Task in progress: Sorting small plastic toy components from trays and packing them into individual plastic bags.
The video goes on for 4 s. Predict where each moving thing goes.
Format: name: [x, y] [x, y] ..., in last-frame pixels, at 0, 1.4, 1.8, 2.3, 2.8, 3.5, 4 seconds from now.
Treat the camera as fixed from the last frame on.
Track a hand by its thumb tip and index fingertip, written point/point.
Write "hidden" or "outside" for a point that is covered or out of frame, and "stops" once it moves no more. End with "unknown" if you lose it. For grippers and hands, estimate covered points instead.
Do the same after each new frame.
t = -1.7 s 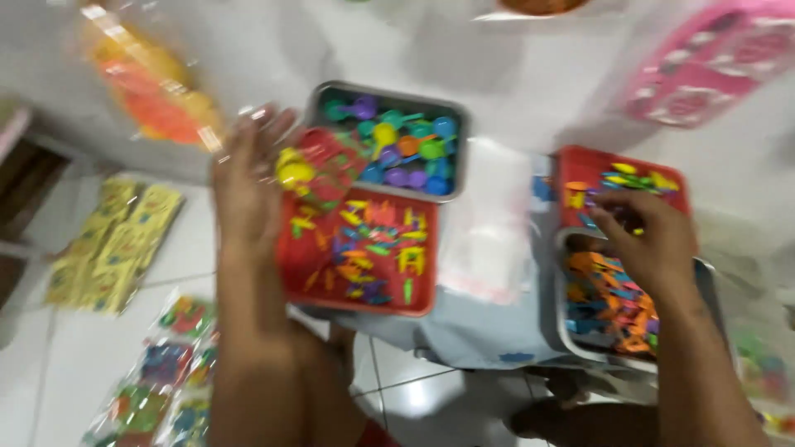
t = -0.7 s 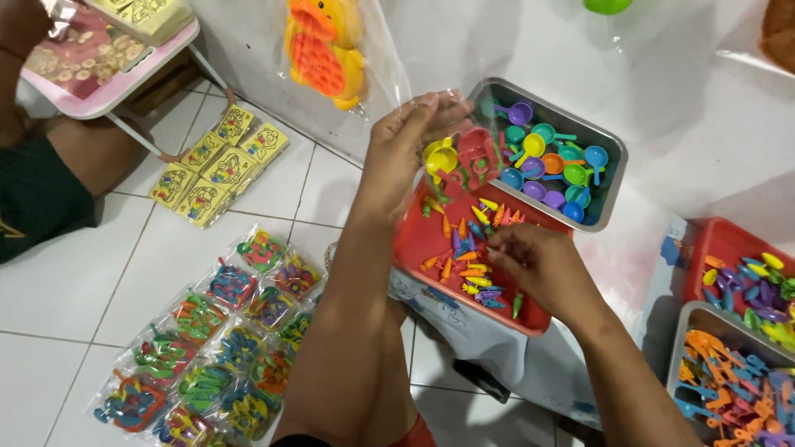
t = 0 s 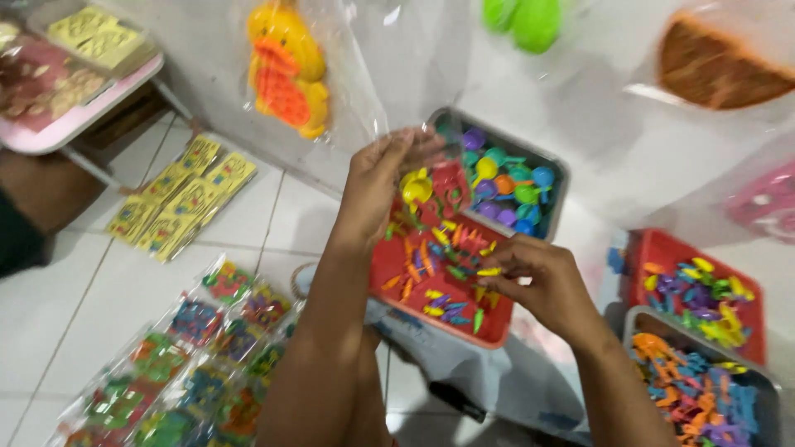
clear plastic bag with red toy kitchen set: [435, 184] [652, 304] [689, 329] [689, 338] [636, 319] [626, 310] [624, 330]
yellow toy vegetable pair: [489, 261] outside outside [764, 354] [665, 304] [647, 303] [677, 304]
left hand: [407, 136]/[427, 131] [640, 306]/[650, 300] [667, 339]/[646, 337] [656, 345]/[651, 338] [625, 297]/[650, 286] [632, 307]/[645, 289] [641, 336]/[650, 304]
right hand: [485, 288]/[487, 268] outside outside [785, 363]/[790, 344] [700, 312]/[713, 276] [668, 302]/[667, 296] [696, 301]/[694, 296]

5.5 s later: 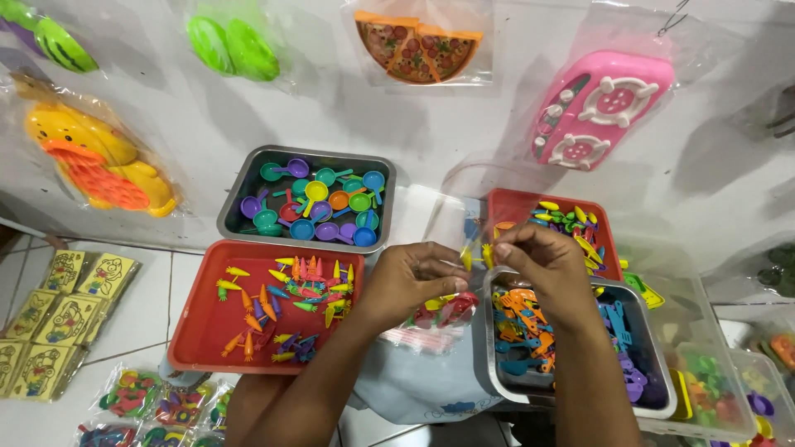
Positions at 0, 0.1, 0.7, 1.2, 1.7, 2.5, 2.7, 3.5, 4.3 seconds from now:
yellow toy vegetable pair: [477, 257] [476, 257] [479, 253] [467, 265] [466, 263] [460, 259] [462, 263] [463, 270] [472, 277]
left hand: [460, 289]/[461, 263] [459, 289]/[461, 263] [463, 297]/[463, 272] [457, 294]/[459, 274] [456, 289]/[459, 273] [454, 287]/[450, 259] [458, 293]/[452, 263] [458, 297]/[454, 268] [466, 307]/[461, 272]
right hand: [502, 252]/[498, 250] [495, 257]/[492, 255] [506, 245]/[505, 236] [478, 269]/[476, 254] [480, 245]/[481, 253] [469, 267]/[468, 252] [480, 256]/[479, 254] [482, 265]/[474, 252] [480, 266]/[475, 257]

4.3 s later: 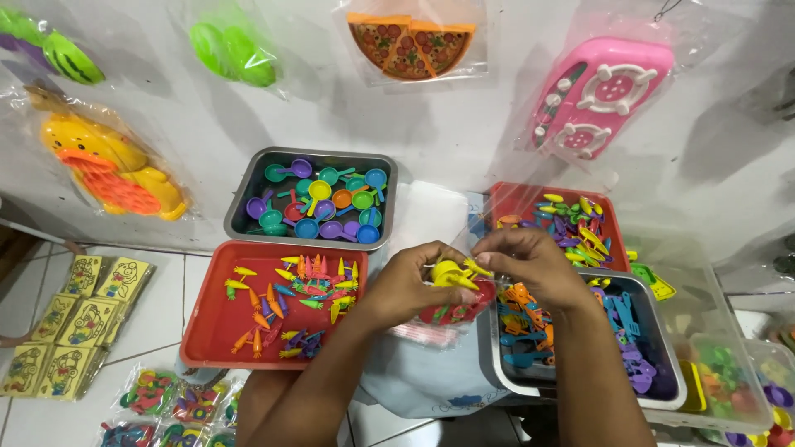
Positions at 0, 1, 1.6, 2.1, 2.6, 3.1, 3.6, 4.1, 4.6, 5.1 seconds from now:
clear plastic bag with red toy kitchen set: [460, 288] [455, 286] [449, 283] [447, 267] [448, 273] [444, 274] [441, 278] [442, 274] [446, 264] [454, 291]
yellow toy vegetable pair: [472, 271] [464, 267] [457, 260] [445, 244] [449, 255] [452, 260] [453, 266] [454, 262] [459, 259] [470, 289]
left hand: [466, 301]/[462, 267] [463, 292]/[455, 264] [460, 281]/[452, 249] [448, 257]/[448, 237] [450, 254]/[443, 244] [442, 246]/[436, 242] [445, 250]/[435, 247] [452, 254]/[439, 238] [448, 260]/[449, 236] [446, 310]/[454, 278]
right hand: [480, 260]/[475, 251] [484, 263]/[480, 255] [481, 257]/[474, 252] [469, 268]/[474, 246] [468, 260]/[478, 249] [467, 260]/[479, 250] [469, 267]/[478, 255] [469, 256]/[472, 251] [481, 241]/[484, 241] [491, 241]/[492, 233]

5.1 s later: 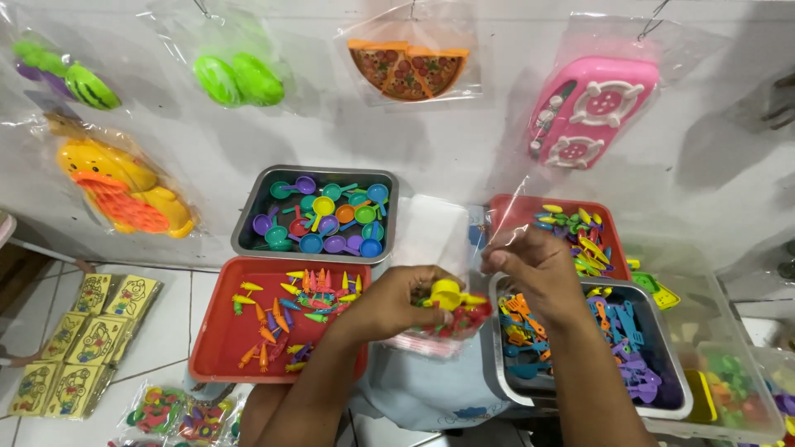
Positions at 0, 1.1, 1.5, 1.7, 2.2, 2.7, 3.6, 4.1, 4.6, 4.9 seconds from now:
clear plastic bag with red toy kitchen set: [457, 304] [398, 249] [360, 226] [360, 232] [383, 248] [437, 270] [386, 240] [380, 240] [396, 245] [389, 241]
yellow toy vegetable pair: [472, 302] [409, 232] [359, 204] [358, 206] [387, 224] [445, 253] [389, 219] [381, 218] [403, 227] [395, 222]
left hand: [449, 323]/[457, 291] [395, 244]/[395, 224] [345, 220]/[341, 210] [340, 222]/[338, 210] [366, 234]/[366, 225] [430, 269]/[432, 252] [376, 230]/[370, 220] [366, 231]/[363, 218] [385, 240]/[386, 223] [379, 235]/[382, 217]
right hand: [492, 254]/[493, 246] [456, 290]/[449, 267] [489, 308]/[472, 302] [514, 314]/[505, 301] [604, 321]/[601, 305] [618, 310]/[619, 288] [603, 299]/[602, 283] [621, 268]/[622, 256] [563, 229]/[571, 220] [568, 219]/[571, 216]

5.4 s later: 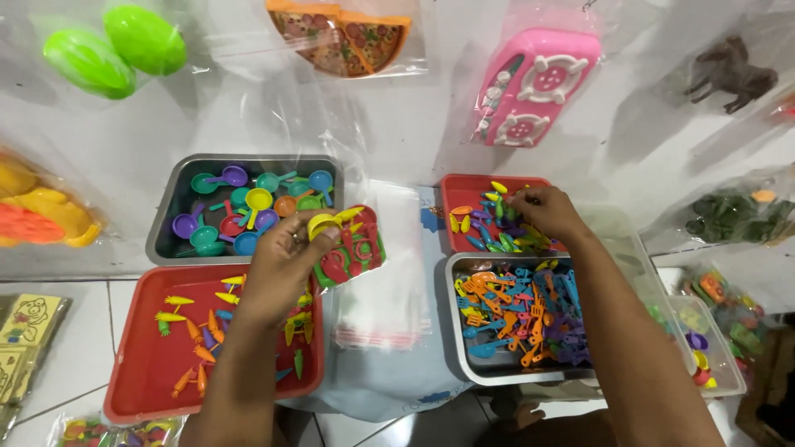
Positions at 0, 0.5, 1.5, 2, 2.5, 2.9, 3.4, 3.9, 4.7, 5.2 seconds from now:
clear plastic bag with red toy kitchen set: [345, 241] [388, 261] [446, 305] [428, 300] [432, 314] [424, 308] [408, 280] [423, 296] [427, 313] [420, 303]
yellow toy vegetable pair: [352, 217] [400, 242] [450, 312] [439, 323] [426, 337] [421, 326] [406, 298] [433, 306] [449, 311] [440, 284]
green toy vegetable pair: [504, 210] [489, 204] [537, 252] [504, 258] [459, 278] [459, 269] [430, 238] [447, 227] [445, 246] [423, 251]
left hand: [334, 231]/[335, 212] [388, 259]/[388, 234] [422, 324]/[430, 308] [446, 323]/[446, 278] [454, 306]/[454, 297] [432, 276]/[438, 263] [415, 257]/[413, 232] [425, 299]/[431, 264] [435, 316]/[443, 289] [422, 293]/[425, 266]
right hand: [513, 201]/[511, 205] [492, 219]/[489, 199] [542, 278]/[561, 255] [510, 271]/[515, 245] [470, 293]/[466, 276] [529, 260]/[503, 169] [441, 246]/[447, 229] [461, 225]/[470, 214] [486, 202]/[483, 206] [441, 235]/[441, 224]

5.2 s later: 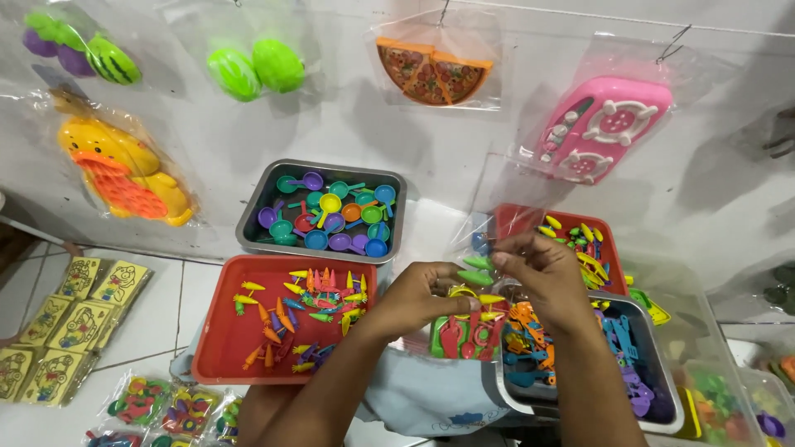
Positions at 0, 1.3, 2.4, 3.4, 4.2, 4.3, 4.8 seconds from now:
clear plastic bag with red toy kitchen set: [468, 320] [468, 296] [465, 298] [464, 297] [470, 301] [471, 301] [464, 291]
yellow toy vegetable pair: [491, 305] [488, 289] [485, 292] [481, 294] [493, 296] [492, 296] [482, 286]
green toy vegetable pair: [477, 271] [483, 259] [467, 264] [465, 266] [464, 276] [464, 273] [459, 263]
left hand: [471, 310]/[477, 286] [465, 289]/[465, 268] [473, 291]/[468, 271] [468, 297]/[466, 276] [475, 296]/[472, 280] [474, 293]/[473, 280] [464, 279]/[464, 262]
right hand: [498, 258]/[498, 248] [495, 263]/[485, 255] [491, 261]/[488, 268] [484, 267]/[481, 264] [483, 269]/[484, 259] [483, 272]/[485, 261] [508, 244]/[500, 241]

